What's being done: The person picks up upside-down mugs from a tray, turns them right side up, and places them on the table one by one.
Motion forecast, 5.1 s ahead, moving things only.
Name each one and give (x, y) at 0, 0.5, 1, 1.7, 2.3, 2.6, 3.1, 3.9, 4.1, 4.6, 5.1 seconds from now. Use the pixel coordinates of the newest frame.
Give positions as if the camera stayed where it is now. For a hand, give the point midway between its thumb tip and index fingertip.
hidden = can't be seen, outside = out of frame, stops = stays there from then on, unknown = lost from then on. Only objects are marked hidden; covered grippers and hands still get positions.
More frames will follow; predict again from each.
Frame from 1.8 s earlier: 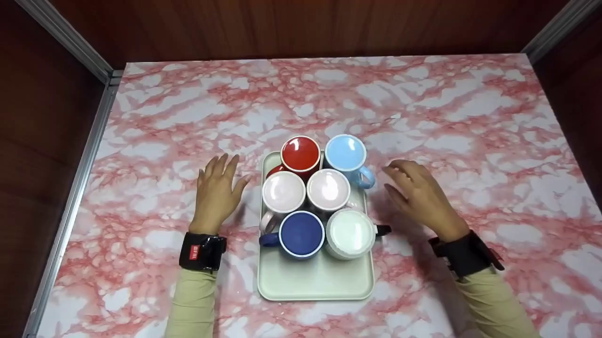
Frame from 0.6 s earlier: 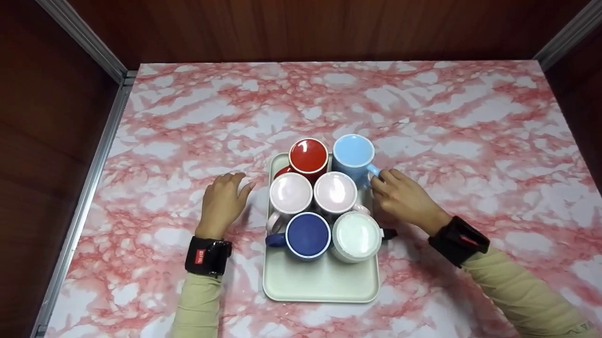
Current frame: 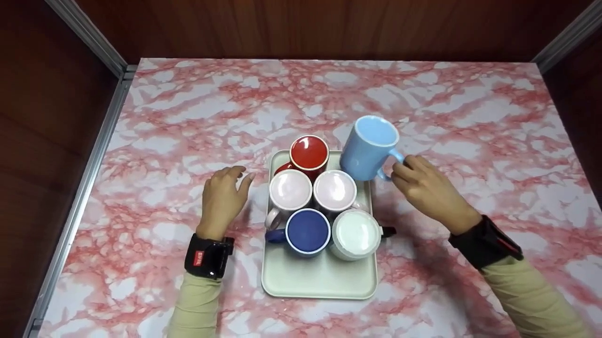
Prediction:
light blue mug: (370, 148) (373, 141) (355, 145) (336, 155) (293, 133) (261, 120) (249, 130) stops
left hand: (255, 170) (303, 180) (346, 177) (338, 177) (298, 158) (270, 145) (259, 147) (260, 152) (260, 150) (258, 149) (252, 146)
right hand: (401, 173) (388, 177) (366, 185) (353, 193) (391, 169) (411, 159) (420, 166) (418, 176) (416, 177) (413, 183) (412, 185)

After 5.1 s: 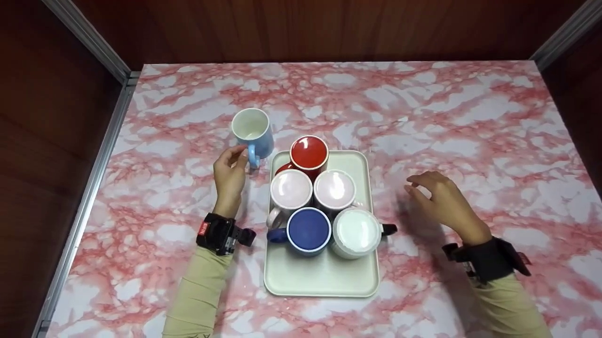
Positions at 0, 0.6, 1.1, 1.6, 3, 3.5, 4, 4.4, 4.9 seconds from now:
red mug: (309, 157) (309, 157) (308, 156) (304, 156) (311, 135) (339, 161) (363, 172) stops
left hand: (253, 147) (289, 159) (293, 164) (292, 164) (290, 145) (315, 167) (337, 180) (344, 186) (351, 192)
right hand: (412, 183) (411, 185) (410, 185) (410, 185) (413, 184) (388, 199) (359, 205) (365, 200) (373, 203)

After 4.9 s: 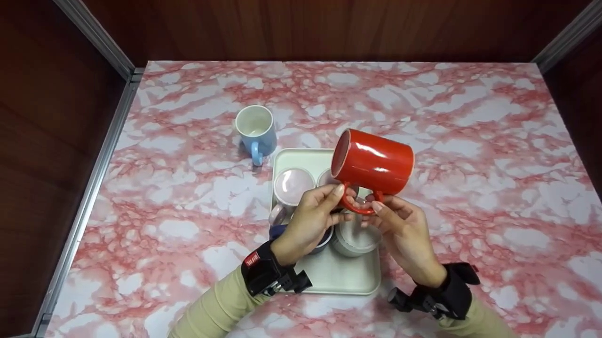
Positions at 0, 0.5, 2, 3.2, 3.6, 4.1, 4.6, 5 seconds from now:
red mug: (373, 162) (371, 160) (354, 112) (327, 122) (325, 124) (325, 124) (310, 122) (298, 121)
left hand: (354, 189) (354, 191) (273, 175) (276, 179) stops
right hand: (376, 200) (380, 198) (364, 132) (339, 140) (338, 143) (350, 127) (335, 134) (327, 135)

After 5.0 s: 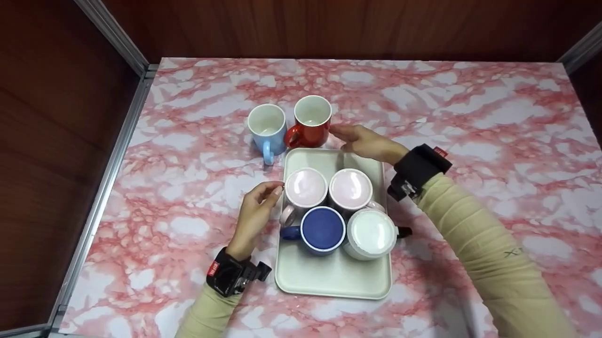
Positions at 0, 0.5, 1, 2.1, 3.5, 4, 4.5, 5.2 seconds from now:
left hand: (287, 184) (287, 162) (291, 139) (293, 144) (280, 180) (279, 188) (280, 193) (276, 193)
right hand: (340, 136) (339, 133) (339, 133) (338, 139) (382, 182) (378, 202) (378, 206) (381, 200)

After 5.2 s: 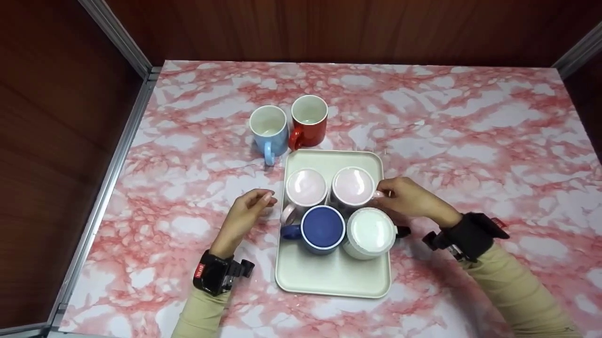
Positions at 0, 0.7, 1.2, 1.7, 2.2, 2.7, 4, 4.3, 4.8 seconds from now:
pale pink mug: (353, 191) (359, 182) (375, 157) (376, 154) (371, 153) (368, 155) (347, 92) (347, 91) (352, 98)
left hand: (277, 193) (275, 191) (277, 185) (317, 190) (353, 192) (352, 188) (355, 121) (359, 115) (366, 116)
right hand: (380, 199) (389, 192) (401, 179) (400, 186) (388, 192) (382, 194) (405, 175) (408, 175) (412, 173)

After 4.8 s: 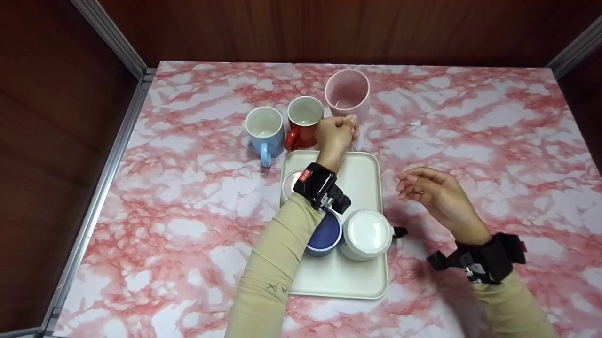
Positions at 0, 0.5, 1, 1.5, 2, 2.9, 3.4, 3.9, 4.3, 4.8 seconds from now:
pale pink mug: (348, 100) (344, 109) (344, 115) (342, 119) stops
left hand: (362, 117) (357, 126) (356, 131) (353, 137) (350, 139) (360, 127) (348, 131) (306, 160) (293, 188) (293, 208)
right hand: (408, 174) (408, 177) (407, 178) (409, 177) (412, 177) (413, 177) (414, 179) (420, 179) (422, 179) (420, 185)

